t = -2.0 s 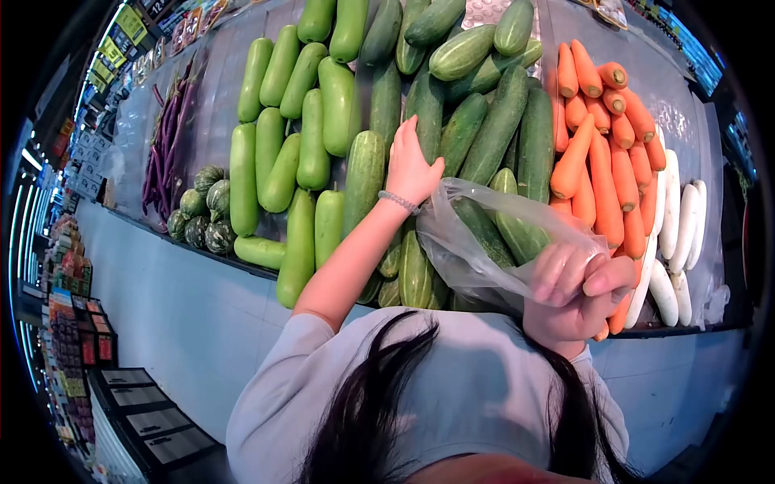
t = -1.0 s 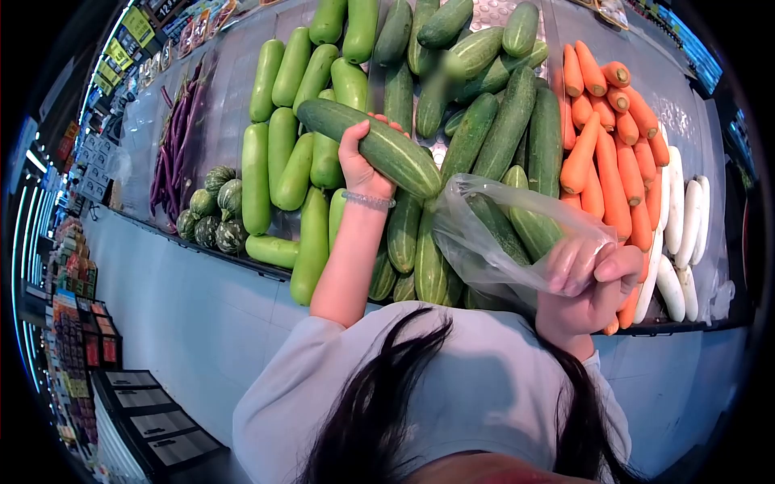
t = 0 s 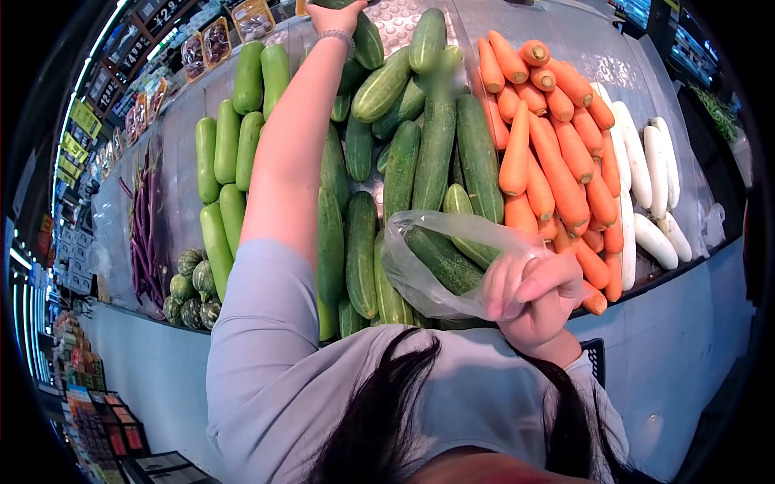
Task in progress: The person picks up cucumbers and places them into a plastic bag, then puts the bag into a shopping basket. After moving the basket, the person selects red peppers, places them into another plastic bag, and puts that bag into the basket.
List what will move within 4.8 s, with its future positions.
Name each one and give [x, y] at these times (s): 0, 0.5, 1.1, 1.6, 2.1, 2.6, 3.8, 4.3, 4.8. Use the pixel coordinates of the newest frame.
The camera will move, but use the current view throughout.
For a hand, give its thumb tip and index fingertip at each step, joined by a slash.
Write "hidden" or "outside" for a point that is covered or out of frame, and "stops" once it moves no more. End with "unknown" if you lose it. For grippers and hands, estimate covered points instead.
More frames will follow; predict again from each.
dark green cucumber: [335, 5] [392, 31] [392, 31] [392, 31] hidden hidden hidden hidden hidden
large light green cucumber: [409, 102] [409, 102] [451, 72] [477, 54] [366, 53] [348, 197] [517, 435] [574, 457] [618, 436]
clear plastic bag of cucumbers: [451, 263] [455, 252] [492, 237] [491, 244] [444, 247] [436, 276] [535, 455] [575, 467] [622, 447]
black shopping basket with green handle: [592, 361] [592, 361] [592, 361] [592, 361] [592, 361] [592, 361] [592, 361] [592, 361] [581, 412]
left hand: outside [400, 67]/[397, 56] [482, 62]/[476, 38] [468, 71]/[449, 51] [344, 11]/[318, 13] [225, 157]/[256, 120] [492, 404]/[505, 396] [585, 417]/[604, 402] [532, 451]/[541, 441]
right hand: [528, 269]/[521, 292] [525, 258]/[515, 278] [510, 279]/[508, 290] [504, 273]/[495, 292] [506, 253]/[497, 271] [535, 232]/[522, 248] unknown

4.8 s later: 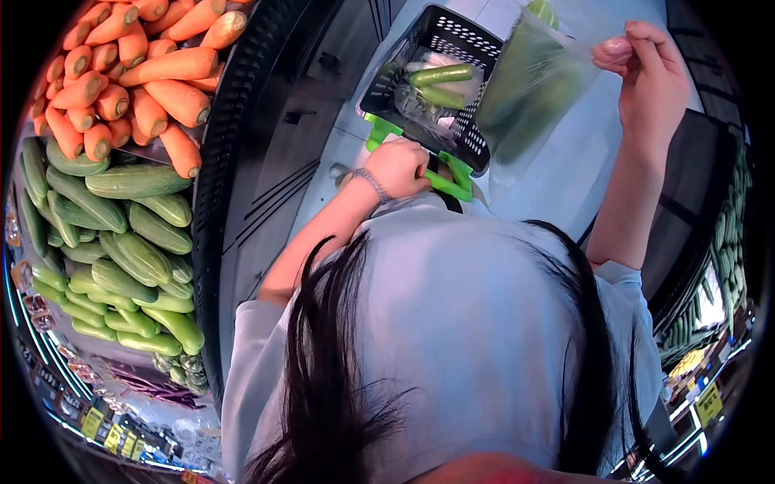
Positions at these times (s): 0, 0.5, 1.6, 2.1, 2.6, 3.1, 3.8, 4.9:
large light green cucumber: [521, 75] [472, 33] hidden hidden hidden hidden hidden hidden
clear plastic bag of cucumbers: [530, 87] [483, 35] [444, 79] stops
black shopping basket with green handle: [436, 91] [436, 74] [454, 48] [466, 1] outside outside outside hidden
left hand: [425, 187]/[423, 166] [399, 177]/[402, 169] [423, 146]/[420, 139] [452, 63]/[447, 59] outside outside outside unknown
right hand: [637, 36]/[627, 27] [527, 24]/[521, 21] [465, 152]/[453, 140] [461, 68]/[465, 64] outside outside outside unknown

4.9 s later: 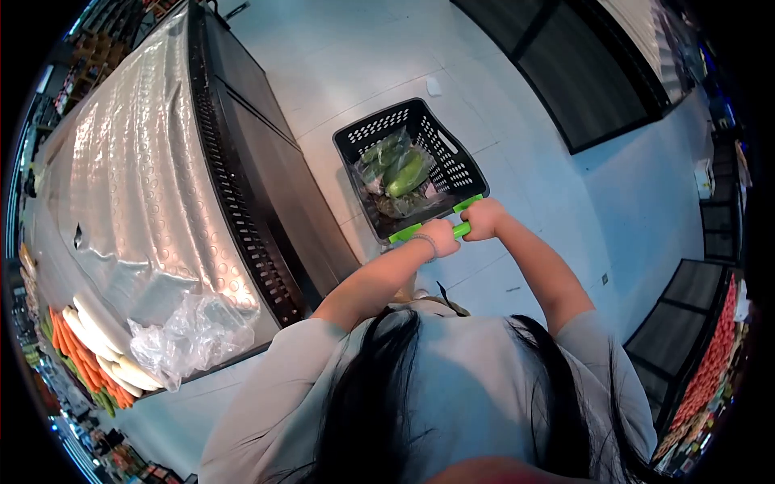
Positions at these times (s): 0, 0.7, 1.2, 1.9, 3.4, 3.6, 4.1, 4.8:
black shopping basket with green handle: [409, 169] [344, 76] [310, 15] outside outside [200, 1] [172, 24] [139, 65]
left hand: [453, 244]/[448, 238] [382, 127]/[382, 125] [331, 41]/[322, 37] outside outside outside [189, 15]/[190, 18] [152, 50]/[152, 52]
right hand: [467, 235]/[473, 226] [395, 117]/[388, 114] [335, 44]/[330, 41] outside outside outside [189, 11]/[190, 11] [154, 48]/[155, 47]

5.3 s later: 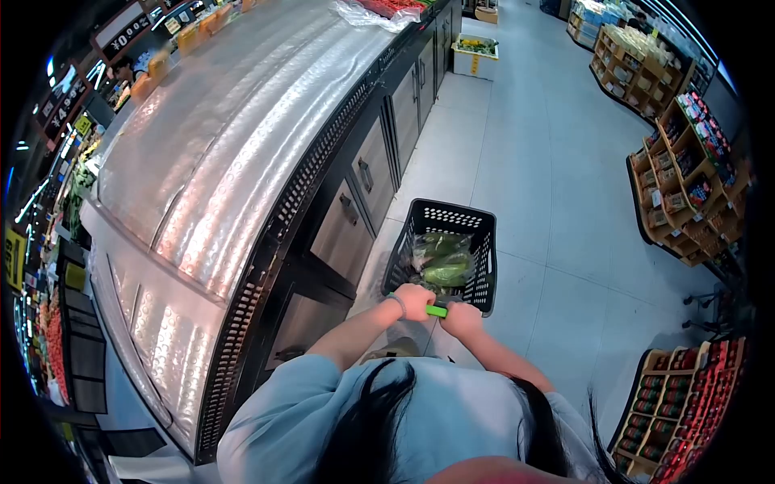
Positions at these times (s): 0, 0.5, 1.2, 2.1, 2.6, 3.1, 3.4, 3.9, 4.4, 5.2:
black shopping basket with green handle: [443, 257] [462, 148] [496, 73] [493, 31] [494, 24] [491, 14] [492, 18] [488, 5] hidden hidden
left hand: [427, 315]/[426, 308] [443, 189]/[442, 184] [490, 96]/[488, 96] [478, 39]/[475, 40] [485, 37]/[484, 36] [485, 17]/[487, 17] outside outside outside outside
right hand: [444, 314]/[451, 315] [458, 194]/[462, 195] [501, 101]/[505, 103] [505, 49]/[509, 53] [496, 34]/[500, 37] [496, 26]/[500, 29] [496, 21]/[497, 24] [478, 7]/[481, 10] [458, 3]/[460, 5] outside

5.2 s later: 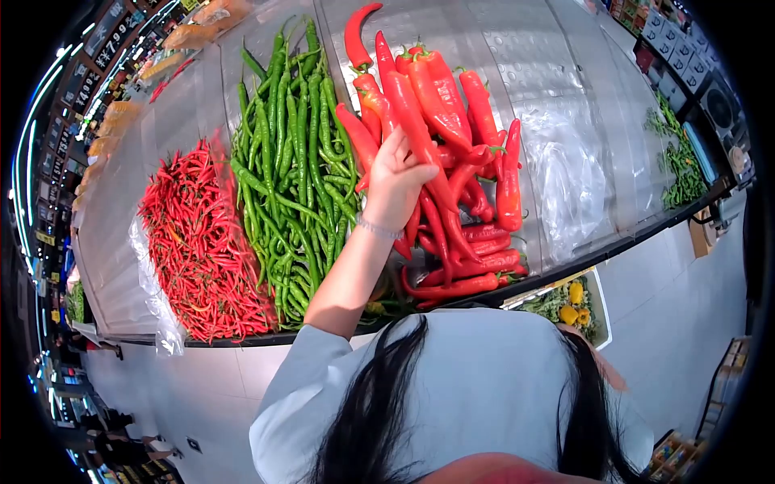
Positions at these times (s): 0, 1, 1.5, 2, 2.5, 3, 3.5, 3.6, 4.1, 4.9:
orange-red pepper with thick stem: [377, 109] [352, 231] [325, 246] [305, 262] [306, 259] [317, 262] [333, 249] [332, 237] [298, 262] [298, 284]
thick red pepper: [415, 131] [398, 132] [299, 201] [264, 225] [287, 225] [307, 216] [337, 196] [343, 189] [449, 71] [430, 79]
long orange-red pepper: [434, 103] [434, 103] [434, 103] [434, 103] [415, 97] [361, 171] [363, 183] [366, 181] [291, 231] [287, 257]
left hand: [431, 165]/[417, 122] [299, 213]/[327, 165] [264, 254]/[284, 168] [227, 274]/[240, 196] [227, 272]/[237, 192] [261, 293]/[266, 168] [344, 254]/[293, 159] [334, 241]/[297, 157] [270, 262]/[261, 205] [265, 291]/[259, 224]
right hand: [530, 335]/[536, 333] [437, 144]/[433, 117] [402, 258]/[370, 228] [399, 174]/[370, 155] [431, 117]/[422, 88] [401, 238]/[398, 205] [388, 246]/[379, 219] [396, 230]/[389, 206] [474, 104]/[470, 88] [359, 22]/[347, 17]

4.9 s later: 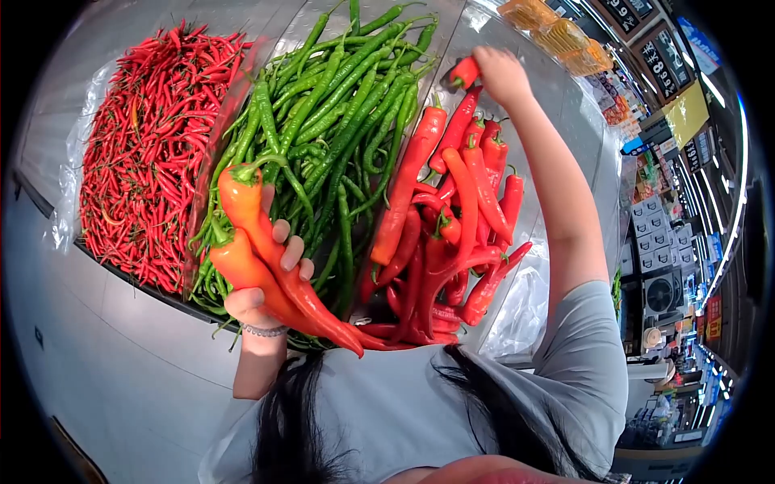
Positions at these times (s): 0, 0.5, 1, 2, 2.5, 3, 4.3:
orange-red pepper with thick stem: [266, 288] [303, 325] [259, 311] [470, 301] [566, 379] [555, 389] [500, 361]
long orange-red pepper: [276, 254] [313, 288] [273, 278] [503, 236] [613, 340] [600, 354] [548, 327]
curved red pepper: [467, 70] [517, 141] [518, 157] stops
long straight red pepper: [395, 215] [395, 215] [416, 200] [451, 338] [566, 381] [551, 394] [511, 371]
pointed red pepper: [458, 125] [458, 125] [458, 125] [458, 125] [458, 125] [468, 105] [422, 257]
left hand: [248, 298]/[268, 195] [284, 332]/[300, 231] [220, 292]/[241, 215] [464, 373]/[458, 265] [477, 134]/[467, 120] [482, 116]/[463, 105] [422, 221]/[437, 273]
right hand: [482, 67]/[476, 53] [528, 120]/[544, 109] [442, 159]/[456, 161] [400, 361]/[444, 283] [566, 388]/[558, 362] [558, 400]/[548, 378] [506, 376]/[505, 346]

